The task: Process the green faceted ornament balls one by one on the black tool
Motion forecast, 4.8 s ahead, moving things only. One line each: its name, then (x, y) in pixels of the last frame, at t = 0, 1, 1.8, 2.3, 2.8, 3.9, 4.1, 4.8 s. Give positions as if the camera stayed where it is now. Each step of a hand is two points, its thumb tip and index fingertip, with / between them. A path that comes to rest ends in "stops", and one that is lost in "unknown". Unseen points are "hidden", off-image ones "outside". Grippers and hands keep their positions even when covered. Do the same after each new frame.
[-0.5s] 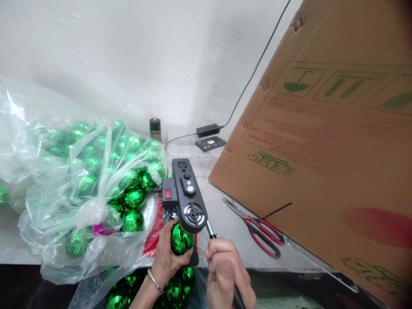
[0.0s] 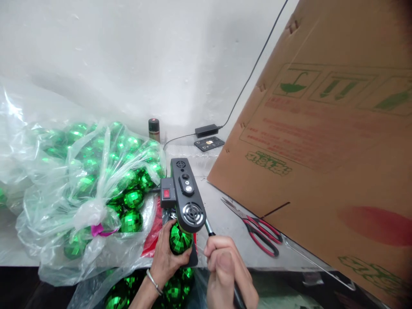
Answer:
green faceted ornament ball: hidden hidden hidden hidden hidden (162, 232) (173, 235) (170, 232)
left hand: (185, 245)/(175, 221) (185, 245)/(175, 222) (185, 244)/(175, 221) (185, 244)/(176, 220) (152, 267)/(153, 248) (167, 233)/(157, 218) (178, 242)/(165, 219) (175, 236)/(165, 217)
right hand: (219, 250)/(204, 273) (217, 258)/(202, 271) (218, 260)/(202, 274) (224, 240)/(211, 273) (221, 247)/(207, 273) (223, 236)/(211, 270) (222, 238)/(210, 269) (222, 242)/(210, 270)

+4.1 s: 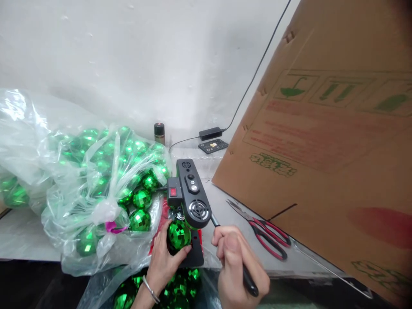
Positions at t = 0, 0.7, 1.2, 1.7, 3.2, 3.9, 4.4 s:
green faceted ornament ball: (179, 235) (176, 232) (179, 233) (184, 237) (188, 239) stops
left hand: (184, 242)/(171, 220) (181, 236)/(171, 217) (184, 242)/(175, 217) (187, 245)/(179, 220) (193, 248)/(184, 221) stops
right hand: (227, 234)/(216, 262) (227, 238)/(216, 263) (227, 239)/(212, 259) (227, 239)/(213, 261) (229, 250)/(211, 268) (219, 257)/(204, 269) (230, 231)/(219, 265)

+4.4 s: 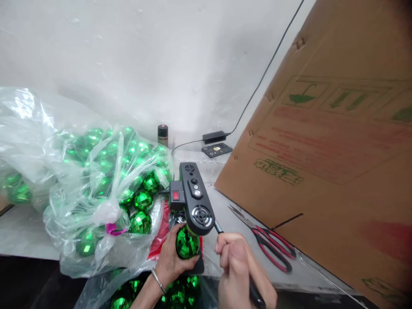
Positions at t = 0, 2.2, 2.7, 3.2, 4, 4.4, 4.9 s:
green faceted ornament ball: (143, 201) (143, 201) (145, 198) (154, 222) (181, 245) (172, 239) (179, 240)
left hand: (193, 255)/(184, 225) (140, 225)/(146, 216) (158, 194)/(150, 190) (148, 213)/(153, 210) (186, 254)/(172, 232) (174, 240)/(163, 225) (181, 246)/(166, 227)

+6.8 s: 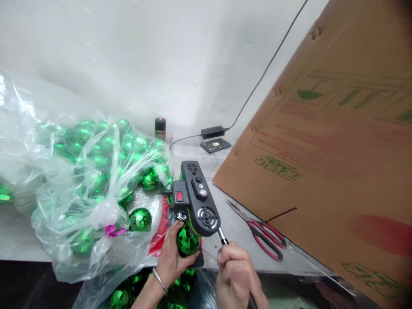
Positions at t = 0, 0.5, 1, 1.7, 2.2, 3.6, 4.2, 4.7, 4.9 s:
green faceted ornament ball: (189, 240) (189, 239) (189, 239) (189, 238) (184, 262) hidden hidden hidden hidden
green faceted ornament ball: (140, 221) (140, 221) (140, 221) (140, 221) (140, 221) hidden (182, 236) (187, 241) (189, 240)
left hand: (192, 250)/(181, 225) (192, 249)/(182, 224) (192, 248)/(182, 224) (193, 249)/(182, 223) (187, 274)/(181, 253) unknown
right hand: (236, 265)/(219, 284) (236, 263)/(220, 281) (233, 261)/(218, 279) (225, 270)/(206, 275) (241, 248)/(228, 278) (238, 247)/(227, 278) (235, 255)/(225, 284) (233, 258)/(221, 282) (233, 261)/(219, 280)

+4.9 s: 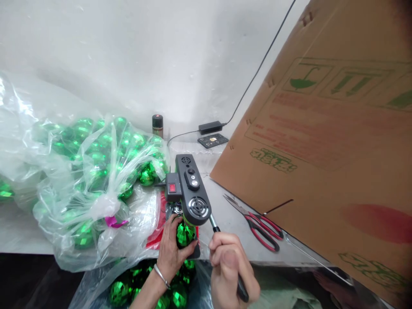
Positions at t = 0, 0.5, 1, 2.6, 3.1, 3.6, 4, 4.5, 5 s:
green faceted ornament ball: (147, 174) (147, 174) (147, 174) (147, 174) (147, 176) (151, 202) (168, 226) (183, 234) (184, 230)

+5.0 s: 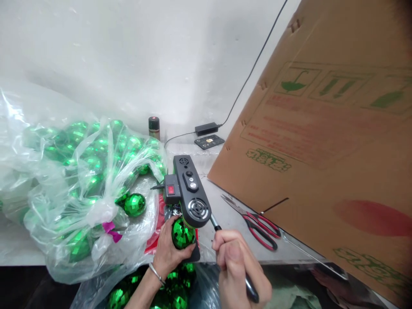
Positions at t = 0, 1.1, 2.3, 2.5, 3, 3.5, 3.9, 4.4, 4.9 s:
green faceted ornament ball: (183, 233) (184, 235) (189, 229) (189, 229) (174, 265) hidden hidden hidden hidden
green faceted ornament ball: (135, 205) (135, 205) (135, 205) (135, 205) (135, 205) (154, 207) (154, 207) (177, 231) (177, 234)
left hand: (188, 243)/(177, 218) (189, 244)/(178, 220) (193, 242)/(181, 216) (193, 241)/(181, 215) (161, 253)/(148, 225) (158, 204)/(155, 197) (158, 202)/(151, 197) (182, 241)/(168, 218) (180, 244)/(170, 219)
right hand: (228, 242)/(216, 272) (229, 252)/(211, 273) (224, 254)/(208, 270) (218, 257)/(205, 271) (226, 243)/(215, 270) (223, 246)/(211, 272) (228, 235)/(217, 267) (233, 234)/(218, 271) (231, 238)/(220, 271)

